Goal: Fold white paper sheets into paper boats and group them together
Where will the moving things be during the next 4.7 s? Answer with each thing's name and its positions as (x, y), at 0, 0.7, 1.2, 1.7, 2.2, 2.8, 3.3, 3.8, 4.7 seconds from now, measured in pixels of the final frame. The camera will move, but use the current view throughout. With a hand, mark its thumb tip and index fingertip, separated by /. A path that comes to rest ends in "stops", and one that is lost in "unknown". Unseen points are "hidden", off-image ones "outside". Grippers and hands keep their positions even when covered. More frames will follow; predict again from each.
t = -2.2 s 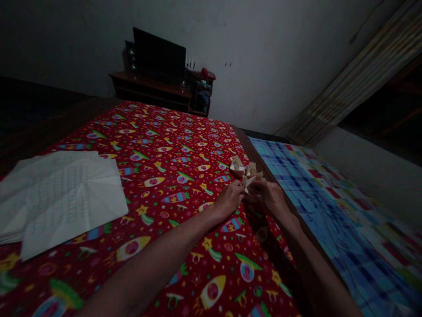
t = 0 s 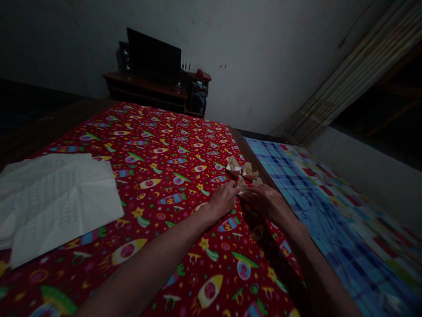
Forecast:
folded paper boat: (257, 182) (259, 186) (259, 187) (258, 184) (260, 187) (262, 192) stops
creased white paper sheet: (70, 204) (70, 204) (70, 204) (70, 204) (70, 204) (70, 204) (70, 204) (70, 204) (50, 199)
left hand: (234, 194)/(239, 195) (234, 195)/(240, 192) (233, 191)/(244, 182) (232, 192)/(239, 189) (225, 185)/(233, 180) (94, 225)/(107, 204) (88, 232)/(101, 224) (88, 220)/(94, 219) (87, 226)/(94, 220)
right hand: (253, 197)/(246, 193) (251, 202)/(249, 206) (249, 201)/(245, 206) (248, 197)/(245, 196) (261, 194)/(259, 198) (178, 276)/(185, 281) stops

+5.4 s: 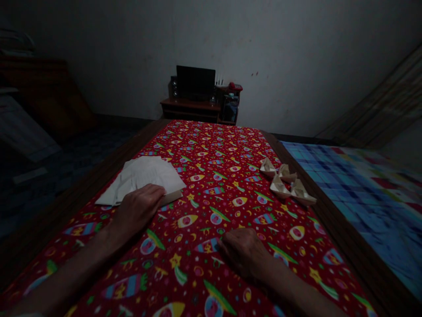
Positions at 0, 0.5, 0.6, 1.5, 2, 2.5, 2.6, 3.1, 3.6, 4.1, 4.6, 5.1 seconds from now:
creased white paper sheet: (154, 179) (221, 205) (222, 206) (220, 198) (217, 195) (219, 189) (219, 188) (219, 190) (220, 190) (219, 195) (222, 196) (216, 202)
left hand: (162, 198)/(166, 198) (209, 232)/(217, 227) (202, 228)/(214, 222) (203, 201)/(198, 210) (202, 192)/(200, 188) (224, 220)/(228, 202) (223, 220)/(228, 202) (223, 221)/(230, 206) (220, 222)/(226, 212) (200, 223)/(211, 212) (204, 211)/(212, 197) (198, 209)/(213, 199)
right hand: (223, 242)/(226, 246) (237, 230)/(225, 225) (240, 229)/(228, 225) (235, 199)/(230, 198) (230, 192)/(233, 195) (231, 191)/(232, 197) (231, 191)/(232, 198) (231, 191)/(234, 196) (221, 224)/(218, 201) (234, 228)/(231, 207) (215, 214)/(208, 206) (223, 217)/(214, 213)

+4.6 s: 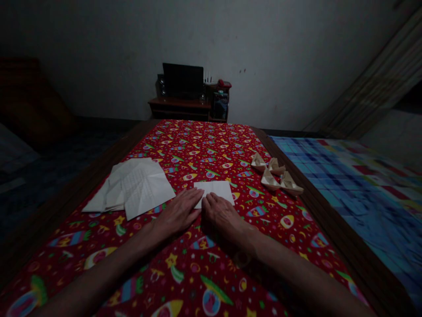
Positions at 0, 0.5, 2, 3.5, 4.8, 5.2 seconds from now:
creased white paper sheet: (214, 193) (209, 200) (212, 213) (207, 216) stops
left hand: (198, 210)/(205, 194) (192, 207)/(207, 197) (190, 211)/(202, 207) (198, 202)/(197, 205) (188, 211)/(209, 200) (184, 217)/(206, 205)
right hand: (209, 211)/(201, 204) (216, 213)/(207, 211) (227, 230)/(222, 227) (228, 228)/(217, 217) (223, 240)/(216, 216) (229, 274)/(216, 248)

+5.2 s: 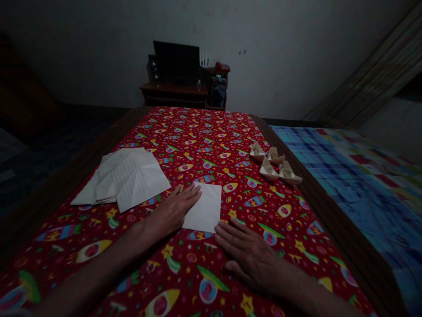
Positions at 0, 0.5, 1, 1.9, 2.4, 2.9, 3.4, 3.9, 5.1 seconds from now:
creased white paper sheet: (204, 208) (205, 202) (205, 201) (206, 197) (210, 198) (206, 195) (206, 195) (207, 195) (206, 198)
left hand: (180, 209)/(203, 196) (199, 235)/(207, 210) (188, 223)/(206, 206) (196, 197)/(190, 203) (198, 205)/(212, 196) (208, 213)/(216, 199) (209, 215)/(216, 200) (209, 220)/(214, 203) (196, 204)/(202, 183)
right hand: (226, 264)/(213, 238) (210, 242)/(207, 218) (223, 225)/(210, 217) (218, 196)/(221, 204) (218, 195)/(222, 203) (219, 194)/(223, 202) (219, 194)/(222, 200) (212, 234)/(211, 207) (221, 202)/(220, 204)

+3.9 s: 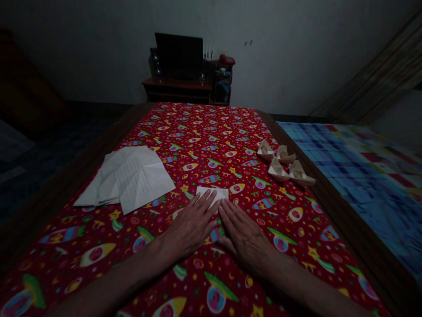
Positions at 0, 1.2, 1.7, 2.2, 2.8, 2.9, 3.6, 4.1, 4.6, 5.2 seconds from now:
creased white paper sheet: (213, 196) (212, 201) (220, 200) (223, 198) (224, 198) (224, 197) (220, 198) (220, 199) (222, 202) (221, 212)
left hand: (216, 223)/(221, 205) (202, 207)/(209, 185) (211, 220)/(214, 219) (214, 207)/(209, 211) (214, 204)/(209, 207) (214, 204)/(209, 207) (216, 235)/(225, 214) (200, 222)/(209, 209) (205, 220)/(213, 209) (210, 227)/(215, 210)
right hand: (219, 238)/(217, 210) (228, 205)/(228, 207) (225, 220)/(225, 223) (231, 216)/(232, 219) (231, 220)/(226, 217) (232, 219)/(226, 217) (227, 222)/(227, 219) (230, 219)/(228, 218) (237, 200)/(235, 188) (246, 243)/(231, 222)

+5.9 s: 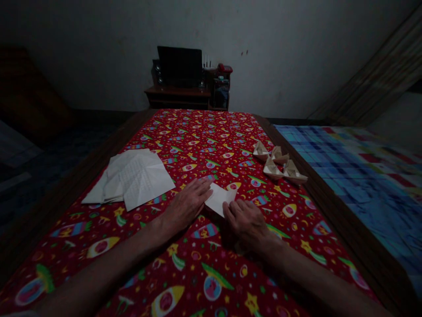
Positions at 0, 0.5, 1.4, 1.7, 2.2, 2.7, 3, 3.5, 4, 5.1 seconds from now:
creased white paper sheet: (219, 199) (220, 196) (216, 191) (216, 190) (215, 188) (215, 188) (218, 187) (219, 191) (221, 193) (217, 191)
left hand: (205, 201)/(216, 194) (206, 193)/(218, 190) (193, 210)/(211, 197) (193, 211)/(212, 198) (195, 214)/(214, 201) (197, 214)/(215, 202) (197, 214)/(214, 203) (197, 212)/(213, 205) (215, 196)/(224, 177) (212, 196)/(222, 174)
right hand: (231, 210)/(225, 209) (230, 209)/(225, 205) (222, 196)/(226, 202) (223, 195)/(226, 200) (222, 195)/(226, 199) (222, 195)/(225, 197) (217, 213)/(209, 201) (230, 219)/(224, 208) (228, 202)/(234, 194) (230, 189)/(232, 190)

